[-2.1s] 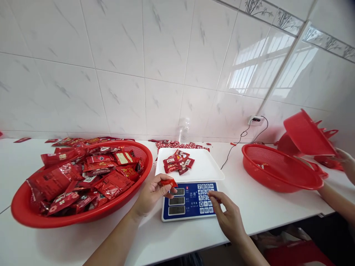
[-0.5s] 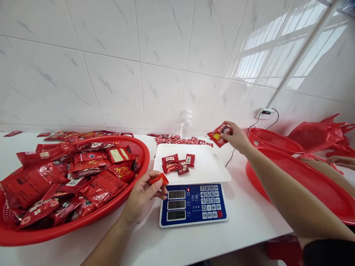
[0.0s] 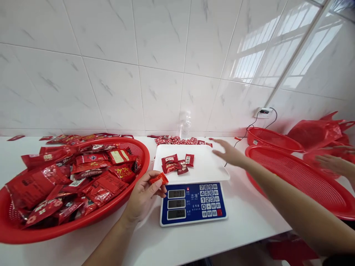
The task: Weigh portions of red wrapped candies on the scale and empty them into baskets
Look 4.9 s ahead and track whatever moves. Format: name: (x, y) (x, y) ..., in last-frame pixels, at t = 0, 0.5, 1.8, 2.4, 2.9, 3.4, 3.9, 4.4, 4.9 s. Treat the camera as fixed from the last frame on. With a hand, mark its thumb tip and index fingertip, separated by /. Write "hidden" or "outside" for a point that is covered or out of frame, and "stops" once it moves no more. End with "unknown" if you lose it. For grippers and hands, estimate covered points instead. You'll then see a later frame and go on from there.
small orange-red candy: (159, 179) (159, 181) (162, 175) (179, 165) stops
bunch of dark red candy packets: (177, 164) (167, 165) hidden hidden hidden hidden hidden hidden hidden
red candy packet with black and white print: hidden hidden hidden hidden hidden (135, 166) (149, 138) (180, 162) (181, 161)
left hand: (163, 181)/(162, 177) (163, 182)/(162, 178) (166, 176)/(163, 173) (164, 169)/(165, 159) (139, 177)/(138, 164) (138, 165)/(135, 165) (148, 141)/(146, 142) (179, 168)/(180, 160) (163, 149)/(160, 142)
right hand: (214, 152)/(213, 142) (165, 171)/(162, 159) unknown

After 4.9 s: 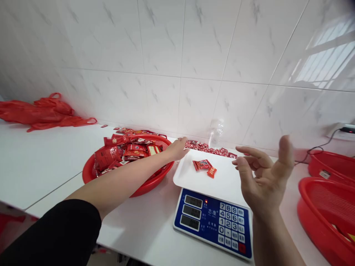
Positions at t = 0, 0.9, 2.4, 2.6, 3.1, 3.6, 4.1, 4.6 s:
red candy packet with gold print: hidden hidden hidden hidden (161, 153) (193, 162) (198, 173) (198, 173)
dark red candy packet with white lettering: hidden hidden hidden hidden (162, 139) (200, 150) (217, 159) (209, 172)
small dark red candy: hidden hidden hidden (161, 146) (155, 131) (192, 136) (190, 145) (192, 154)
left hand: (189, 150)/(188, 143) (158, 163)/(151, 162) (167, 155)/(164, 153) (163, 153)/(162, 150) (161, 136)/(159, 136) (197, 146)/(202, 146) (196, 150)/(195, 149) (198, 159)/(196, 155)
right hand: (242, 162)/(289, 138) (233, 159)/(262, 136) (230, 161)/(239, 138) (234, 159)/(240, 140) (236, 157)/(238, 143) (209, 164)/(206, 145) (218, 164)/(215, 152) (211, 177)/(208, 168)

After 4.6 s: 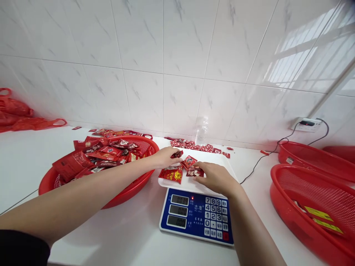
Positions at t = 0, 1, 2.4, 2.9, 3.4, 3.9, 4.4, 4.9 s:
left hand: (183, 160)/(181, 155) (195, 172)/(191, 154) (190, 164)/(189, 154) (197, 169)/(193, 153) (197, 166)/(198, 158) (198, 165)/(197, 156) (203, 168)/(198, 159) (208, 177)/(207, 170)
right hand: (196, 176)/(193, 167) (197, 171)/(194, 162) (207, 158)/(204, 149) (206, 158)/(202, 150) (205, 157)/(201, 148) stops

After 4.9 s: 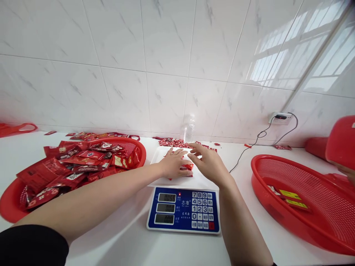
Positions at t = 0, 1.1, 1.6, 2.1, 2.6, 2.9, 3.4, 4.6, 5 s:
crimson candy packet with cartoon print: hidden hidden hidden hidden (125, 140) (141, 148) (145, 178) stops
left hand: (193, 175)/(193, 168) (130, 159)/(129, 156) (117, 161)/(113, 160) (119, 158)/(118, 155) (127, 142)/(120, 149) (143, 147)/(146, 149) (146, 182)/(150, 172) stops
right hand: (191, 155)/(187, 145) (190, 155)/(189, 147) (189, 155)/(189, 147) (189, 155)/(187, 148) (189, 155)/(187, 147) (190, 153)/(188, 145) (185, 155)/(182, 153) (174, 159)/(172, 158) (157, 180)/(155, 167)

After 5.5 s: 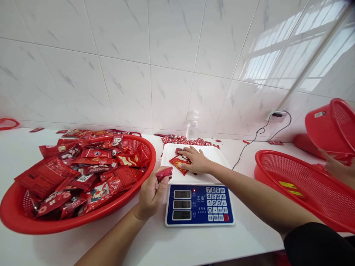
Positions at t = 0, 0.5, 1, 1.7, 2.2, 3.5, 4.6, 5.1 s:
red candy packet with gold print: (180, 164) (180, 164) (180, 164) (180, 164) (180, 164) (250, 150) hidden hidden
small dark red candy: (179, 151) (179, 151) (179, 151) (179, 151) (179, 151) (249, 141) hidden hidden
crimson candy packet with cartoon print: (164, 174) (164, 173) (164, 174) (164, 172) (165, 172) (166, 173) (185, 159) (189, 167)
left hand: (165, 179)/(168, 169) (165, 178)/(168, 169) (165, 179)/(168, 169) (166, 178)/(167, 167) (165, 177)/(168, 168) (167, 179)/(170, 169) (182, 162)/(181, 155) (134, 162)/(132, 161)
right hand: (177, 165)/(177, 152) (181, 164)/(180, 150) (184, 169)/(182, 156) (244, 136)/(246, 136) (252, 149)/(255, 147) (249, 142)/(250, 136) (188, 161)/(185, 159) (193, 160)/(187, 154)

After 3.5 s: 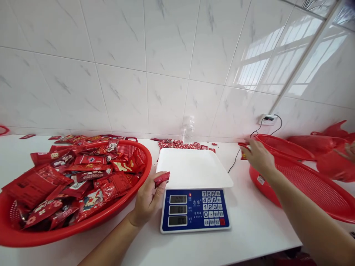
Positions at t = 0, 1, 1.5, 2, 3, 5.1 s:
crimson candy packet with cartoon print: (162, 178) (180, 163) (185, 170) stops
left hand: (163, 185)/(166, 174) (177, 166)/(177, 159) (130, 168)/(128, 167) unknown
right hand: (243, 146)/(244, 140) (184, 165)/(181, 164) (189, 164)/(184, 158) (188, 169)/(183, 159) (191, 153)/(192, 142) (190, 168)/(185, 160)

